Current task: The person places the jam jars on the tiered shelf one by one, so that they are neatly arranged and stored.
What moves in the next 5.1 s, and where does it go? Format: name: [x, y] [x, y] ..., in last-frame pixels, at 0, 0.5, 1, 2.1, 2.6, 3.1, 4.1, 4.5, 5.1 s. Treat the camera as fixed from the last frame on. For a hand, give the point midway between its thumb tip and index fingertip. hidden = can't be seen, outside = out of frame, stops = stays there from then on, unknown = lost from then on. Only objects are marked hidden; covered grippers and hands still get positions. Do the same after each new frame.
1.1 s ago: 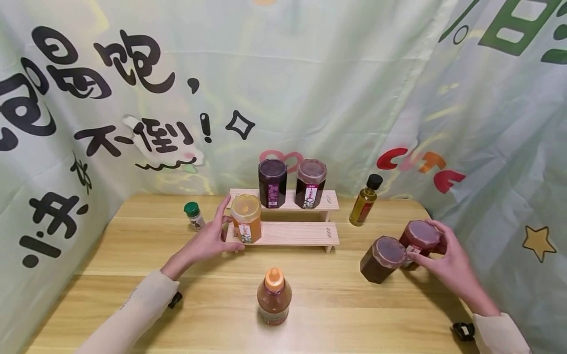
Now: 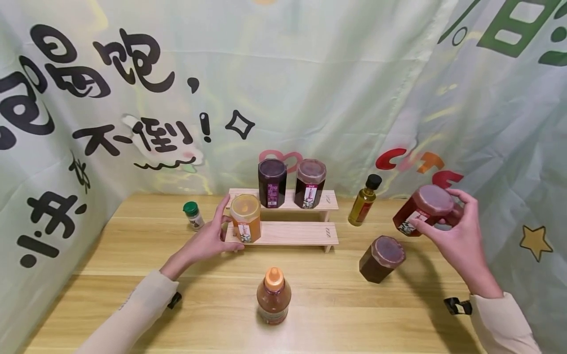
red jam jar with white label: [422, 210] [401, 208] [365, 214] [303, 222] [293, 224] [291, 222] stops
right hand: [437, 206] [414, 202] [376, 208] [311, 220] [302, 222] [302, 225] [301, 225] [303, 224] [313, 224]

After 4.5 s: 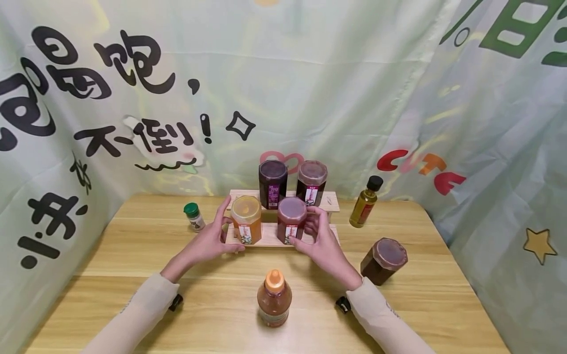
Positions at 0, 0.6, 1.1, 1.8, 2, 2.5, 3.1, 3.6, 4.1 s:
right hand: [303, 226] [313, 226] [333, 228] [377, 226] [389, 227] [400, 238] [394, 254] [392, 259] [387, 259]

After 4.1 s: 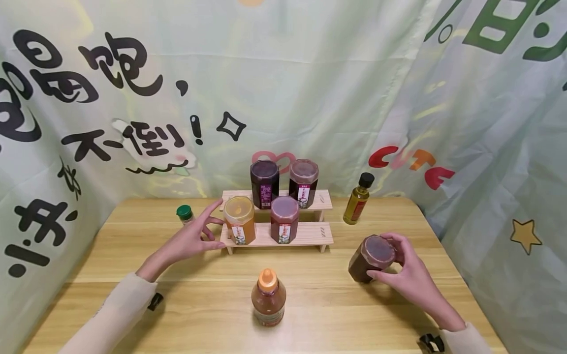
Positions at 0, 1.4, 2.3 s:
dark brown jam jar: [371, 259] [328, 224] hidden
right hand: [380, 255] [339, 221] unknown

